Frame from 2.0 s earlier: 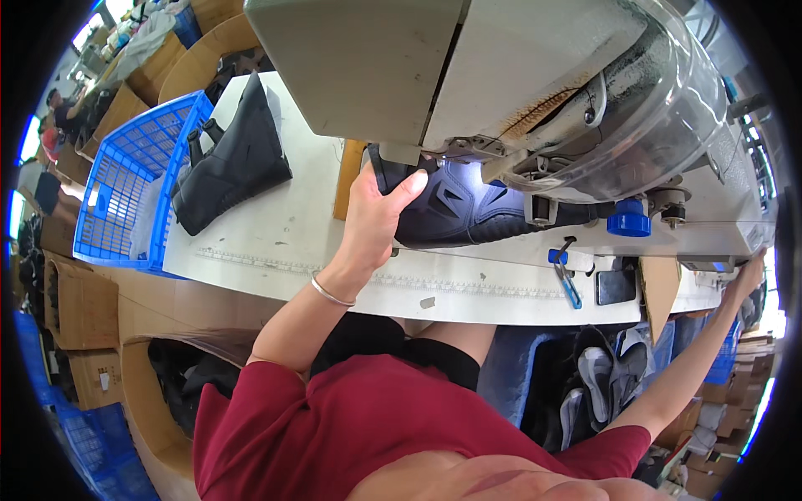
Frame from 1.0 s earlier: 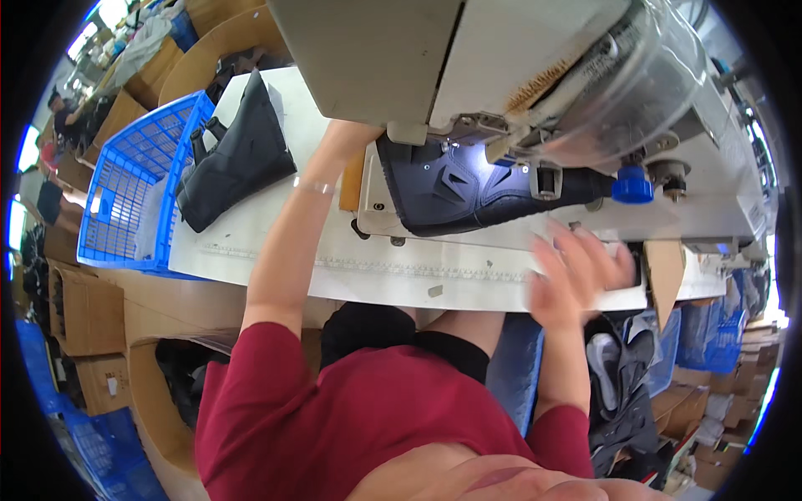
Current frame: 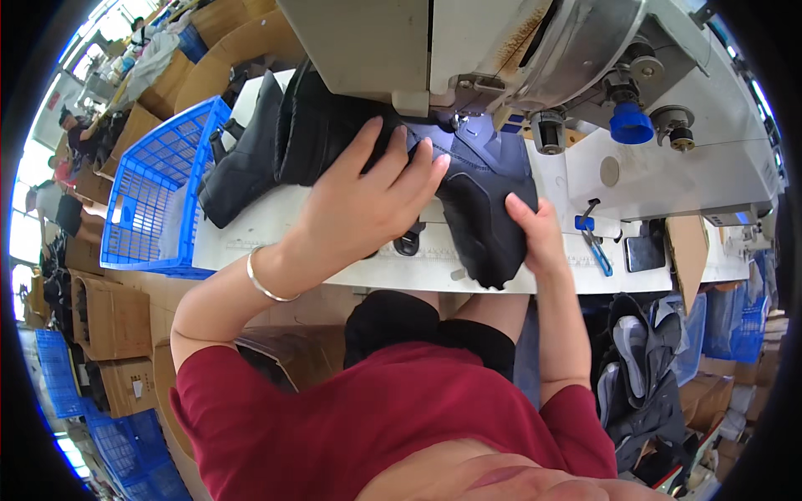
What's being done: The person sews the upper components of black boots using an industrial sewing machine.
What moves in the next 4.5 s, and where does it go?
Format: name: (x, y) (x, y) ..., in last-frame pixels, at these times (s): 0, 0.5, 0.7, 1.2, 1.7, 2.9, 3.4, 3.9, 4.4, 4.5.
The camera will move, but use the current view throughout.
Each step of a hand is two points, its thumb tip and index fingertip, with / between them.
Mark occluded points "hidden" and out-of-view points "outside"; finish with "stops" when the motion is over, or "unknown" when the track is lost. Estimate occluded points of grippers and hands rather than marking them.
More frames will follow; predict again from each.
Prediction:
black boot upper with straps: (426, 160) (425, 154) (425, 151) (427, 150) (432, 154) (442, 165) (445, 159) (451, 151) (444, 150) (444, 147)
left hand: (402, 188)/(436, 157) (422, 188)/(435, 163) (424, 187)/(437, 162) (418, 172)/(431, 152) (405, 164)/(427, 144) (431, 240)/(448, 223) (438, 230)/(452, 213) (428, 207)/(452, 191) (400, 186)/(424, 175) (399, 184)/(422, 174)
right hand: (506, 195)/(490, 195) (517, 190)/(503, 195) (518, 190)/(505, 195) (510, 193)/(496, 196) (490, 203)/(478, 209) (518, 175)/(498, 140) (522, 164)/(504, 136) (518, 155)/(523, 141) (519, 161)/(522, 138) (518, 163)/(520, 139)

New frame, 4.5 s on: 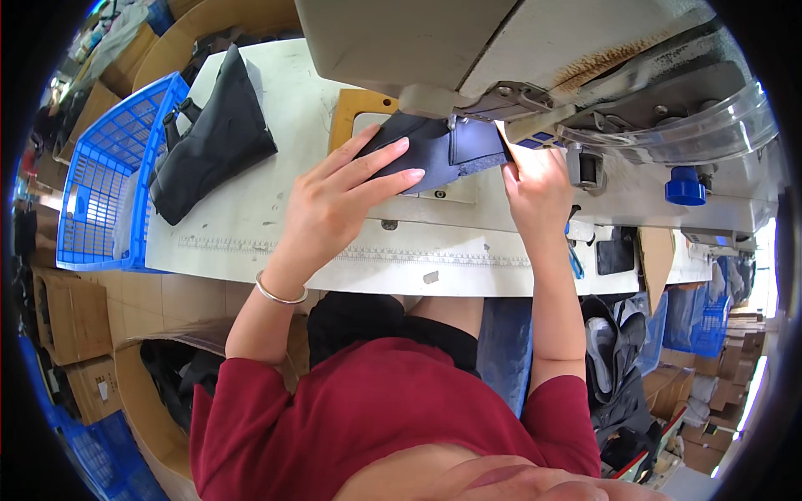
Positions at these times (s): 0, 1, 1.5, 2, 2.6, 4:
black boot upper with straps: (429, 144) (428, 129) (390, 135) (337, 179) (349, 186) (383, 154)
left hand: (376, 185)/(404, 175) (372, 142)/(407, 129) (365, 202)/(396, 175) (284, 226)/(325, 182) (305, 226)/(338, 191) (310, 135)/(339, 82)
right hand: (503, 164)/(510, 140) (498, 149)/(508, 142) (431, 148)/(405, 145) (415, 220)/(407, 236) (427, 224)/(420, 243) (438, 167)/(420, 176)

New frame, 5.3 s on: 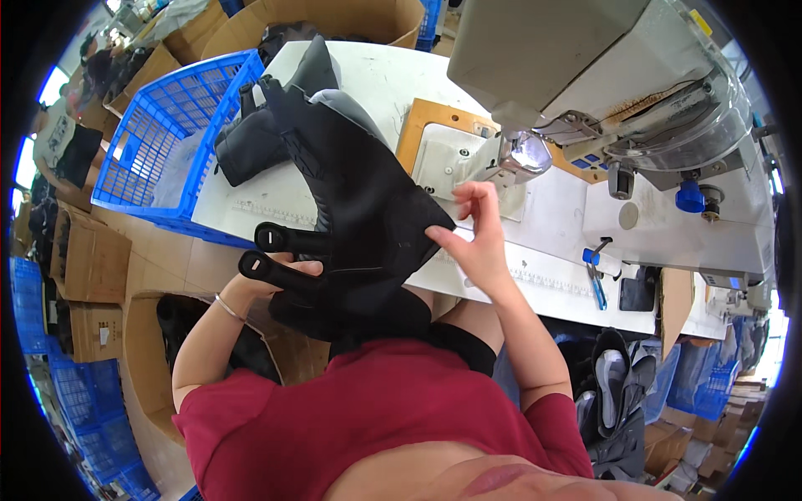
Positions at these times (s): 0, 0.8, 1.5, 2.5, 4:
black boot upper with straps: (357, 219) (372, 268) (419, 181) (414, 186) (455, 119)
left hand: (317, 267)/(326, 258) (378, 196)/(379, 187) (389, 232)/(420, 206) (381, 228)/(416, 202) (392, 106)/(410, 96)
right hand: (432, 230)/(456, 199) (408, 289)/(427, 279) (499, 199)/(488, 191) (471, 251)/(470, 234) (476, 266)/(470, 258)

